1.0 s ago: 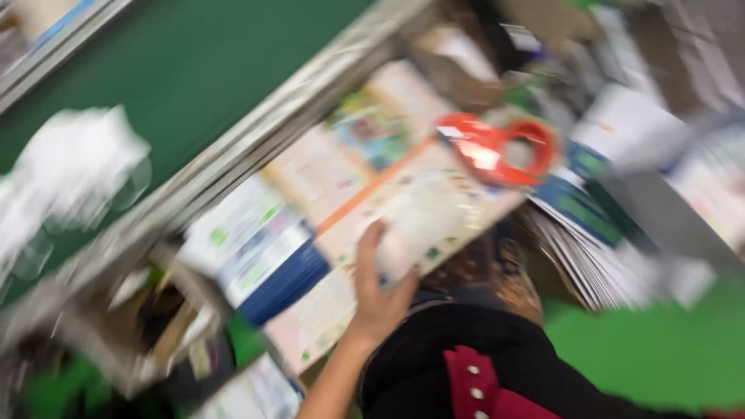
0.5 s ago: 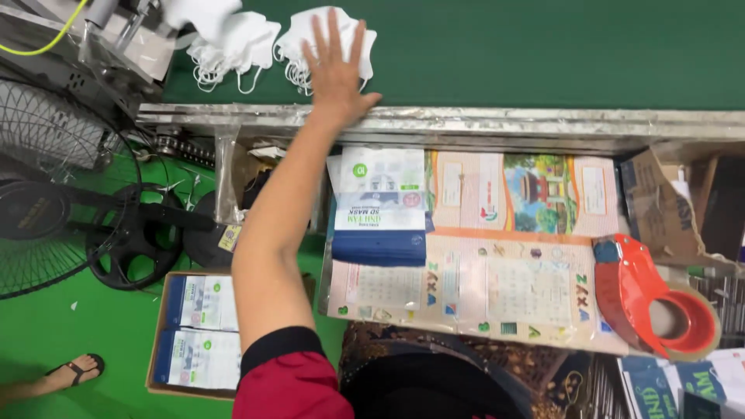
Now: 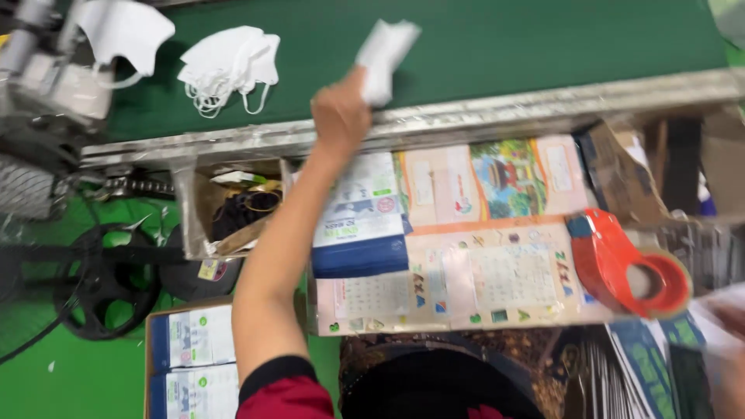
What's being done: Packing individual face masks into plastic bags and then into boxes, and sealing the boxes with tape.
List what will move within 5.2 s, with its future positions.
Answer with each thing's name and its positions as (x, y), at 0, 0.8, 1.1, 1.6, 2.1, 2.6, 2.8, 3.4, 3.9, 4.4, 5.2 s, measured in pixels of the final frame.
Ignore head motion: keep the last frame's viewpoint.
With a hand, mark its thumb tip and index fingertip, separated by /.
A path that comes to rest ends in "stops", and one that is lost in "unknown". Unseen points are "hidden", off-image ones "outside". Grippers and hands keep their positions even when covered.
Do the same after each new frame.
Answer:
stack of white face masks: (384, 58) (474, 234) (455, 237) (463, 267) (487, 244) (478, 262) (494, 264) (458, 282) hidden hidden hidden
white and blue plastic mask bag: (361, 207) (361, 207) (361, 207) (361, 207) (345, 199) (440, 194) (459, 191) (451, 202) (460, 203) (482, 263) (485, 267)
left hand: (360, 98)/(360, 68) (445, 245)/(451, 218) (449, 257)/(440, 222) (425, 259)/(425, 251) (342, 232)/(341, 236) (436, 258)/(432, 259) (459, 276)/(437, 277) (452, 256)/(444, 236) (468, 256)/(465, 238) (481, 274)/(453, 242) (462, 248)/(464, 237)

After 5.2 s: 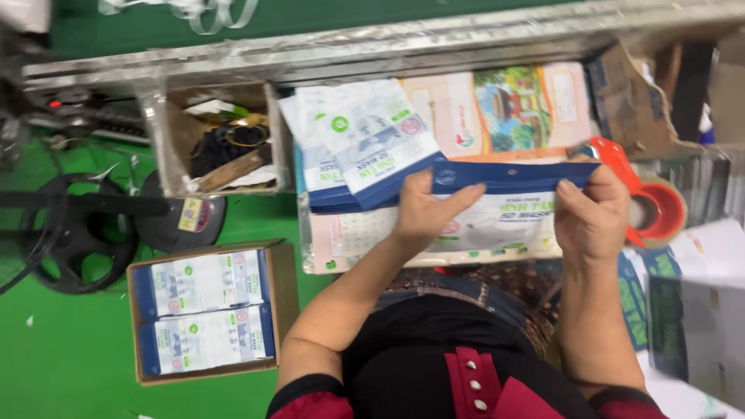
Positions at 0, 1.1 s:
white and blue plastic mask bag: (506, 209) (545, 123)
stack of white face masks: (192, 7) (465, 40)
left hand: (480, 189)/(481, 177) (423, 84)/(420, 53)
right hand: (567, 186)/(569, 180) (516, 183)/(521, 127)

